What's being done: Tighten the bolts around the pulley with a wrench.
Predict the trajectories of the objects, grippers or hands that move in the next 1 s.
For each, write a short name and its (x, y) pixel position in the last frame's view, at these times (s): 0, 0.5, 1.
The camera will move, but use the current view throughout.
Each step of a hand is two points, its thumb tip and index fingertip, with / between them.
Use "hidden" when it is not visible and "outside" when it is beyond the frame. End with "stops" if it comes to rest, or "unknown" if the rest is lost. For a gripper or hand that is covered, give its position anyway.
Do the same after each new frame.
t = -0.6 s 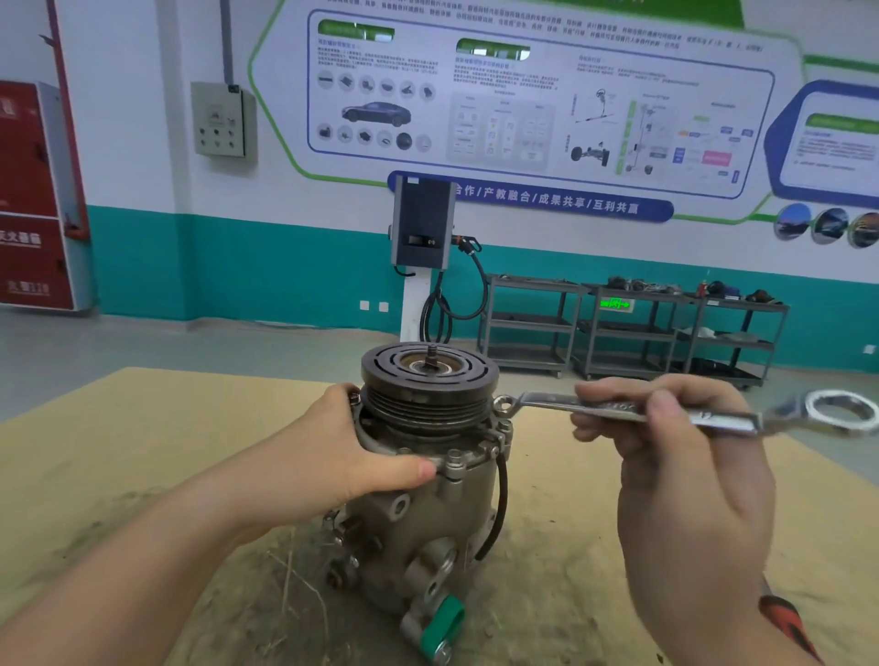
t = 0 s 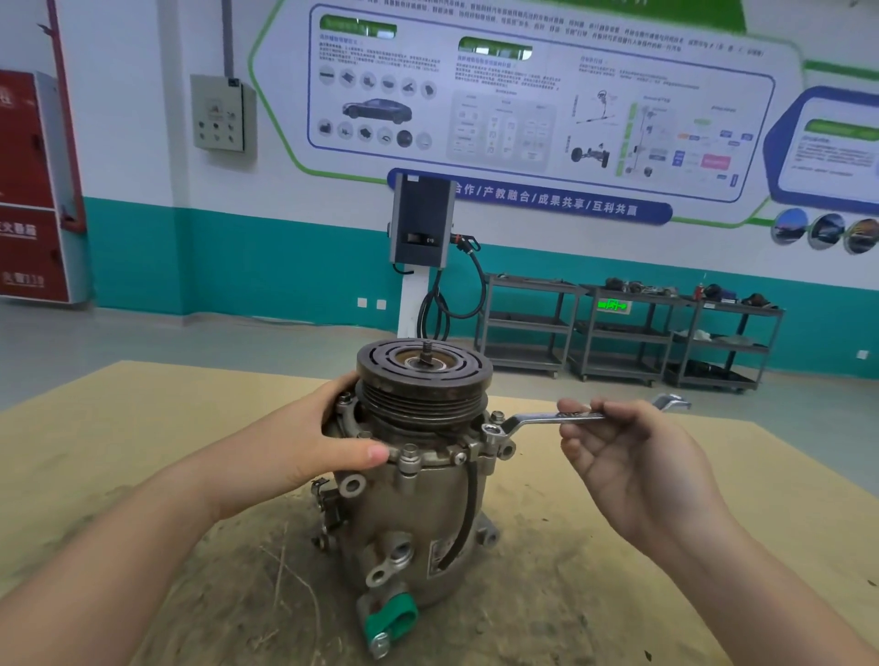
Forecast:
silver offset ring wrench: (588, 416) (636, 445) (598, 407)
left hand: (393, 455)/(395, 373) (399, 469)/(389, 376) (356, 432)/(353, 360)
right hand: (596, 408)/(595, 405) (638, 428)/(634, 421) (602, 395)/(593, 391)

